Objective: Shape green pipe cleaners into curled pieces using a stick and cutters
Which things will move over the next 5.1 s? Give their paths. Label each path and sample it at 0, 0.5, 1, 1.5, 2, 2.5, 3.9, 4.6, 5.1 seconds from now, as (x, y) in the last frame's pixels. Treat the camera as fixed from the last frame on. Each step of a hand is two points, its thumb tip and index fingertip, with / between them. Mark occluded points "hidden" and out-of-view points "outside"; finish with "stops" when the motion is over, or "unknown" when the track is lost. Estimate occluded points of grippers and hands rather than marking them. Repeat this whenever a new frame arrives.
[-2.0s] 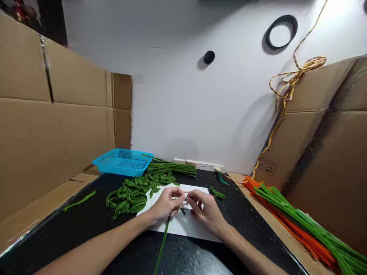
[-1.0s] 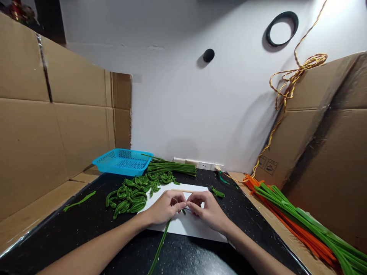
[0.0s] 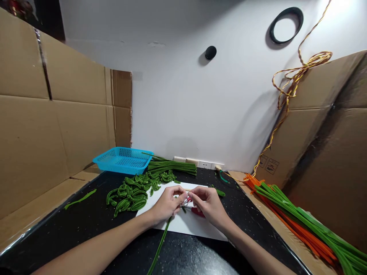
left hand: (191, 194)/(187, 199) (188, 192)/(185, 201) (189, 198)/(186, 208) (190, 198)/(187, 208) (189, 198)/(183, 209) (189, 196)/(186, 203) (186, 196)/(183, 203) (189, 198)/(187, 208) (189, 200)/(190, 212)
right hand: (188, 192)/(189, 200) (187, 194)/(187, 202) (189, 196)/(188, 202) (190, 198)/(190, 203) (192, 198)/(189, 203) (192, 198)/(189, 201) (192, 199)/(188, 198) (194, 199)/(189, 203) (187, 196)/(190, 208)

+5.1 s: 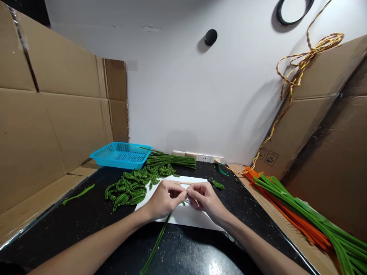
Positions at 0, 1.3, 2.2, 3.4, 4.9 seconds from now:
left hand: (188, 193)/(189, 204) (186, 195)/(186, 202) (185, 196)/(179, 207) (186, 196)/(185, 206) (188, 197)/(184, 203)
right hand: (186, 190)/(190, 201) (188, 192)/(189, 202) (184, 190)/(188, 201) (183, 190)/(188, 203) (188, 197)/(191, 206)

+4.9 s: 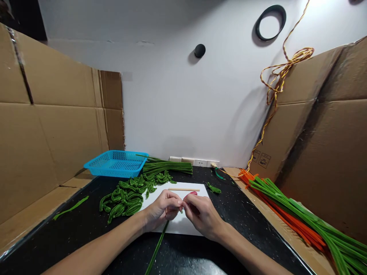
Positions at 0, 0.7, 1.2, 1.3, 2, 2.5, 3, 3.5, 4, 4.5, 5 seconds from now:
left hand: (183, 204)/(181, 211) (186, 200)/(184, 211) (184, 200)/(181, 209) (184, 200)/(182, 208) (184, 200)/(180, 209) (183, 197)/(180, 205) (184, 196)/(181, 205) (183, 199)/(181, 208) (182, 197)/(180, 205) (184, 199)/(182, 208) (186, 199)/(184, 210)
right hand: (184, 204)/(187, 213) (182, 198)/(186, 209) (182, 197)/(188, 210) (183, 196)/(189, 210) (183, 200)/(187, 210) (183, 198)/(188, 209) (184, 196)/(188, 207) (182, 198)/(186, 210) (184, 198)/(187, 208) (184, 199)/(186, 210) (185, 200)/(188, 211)

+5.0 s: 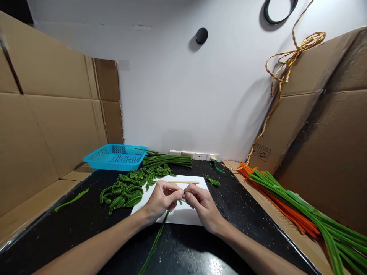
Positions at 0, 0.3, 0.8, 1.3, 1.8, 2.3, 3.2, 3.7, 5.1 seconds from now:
red-handled cutters: hidden (186, 198) (186, 198) (186, 198) (186, 198) (184, 193) (195, 192) (199, 186) (194, 179)
small green pipe cleaner piece: (184, 192) (185, 190) (185, 187) (180, 185) (179, 181) (178, 180) (177, 179) (173, 175) (175, 177)
left hand: (186, 191)/(183, 201) (186, 189)/(184, 199) (186, 188)/(182, 199) (185, 185)/(181, 192) (181, 179)/(183, 181) (181, 177)/(180, 184) (179, 175)/(177, 183) (174, 174)/(175, 174) (175, 173)/(171, 179)
right hand: (185, 192)/(187, 202) (186, 189)/(190, 201) (186, 186)/(189, 197) (184, 189)/(187, 198) (187, 203)/(184, 188) (183, 204)/(181, 189) (190, 187)/(195, 184) (202, 165)/(204, 181) (194, 181)/(189, 172)

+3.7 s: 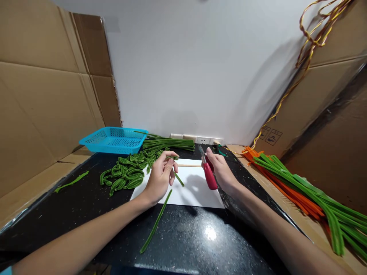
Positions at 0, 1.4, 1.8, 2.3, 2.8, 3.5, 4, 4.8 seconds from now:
red-handled cutters: (208, 171) (204, 164) (203, 167) (202, 168) (204, 166) (199, 171) stops
small green pipe cleaner piece: (175, 158) (178, 161) (185, 166) (185, 166) (188, 166) (185, 165) stops
left hand: (176, 158)/(178, 157) (178, 157)/(173, 163) (186, 165)/(180, 169) (189, 169)/(186, 164) (188, 167)/(188, 167) (187, 165)/(186, 165) (185, 165)/(185, 164) (185, 165)/(184, 167)
right hand: (207, 148)/(209, 165) (198, 165)/(193, 156) (189, 166)/(192, 170) (188, 168)/(191, 171) (193, 165)/(193, 165) (197, 172)/(198, 171) (200, 169)/(200, 170) (199, 171)/(201, 174)

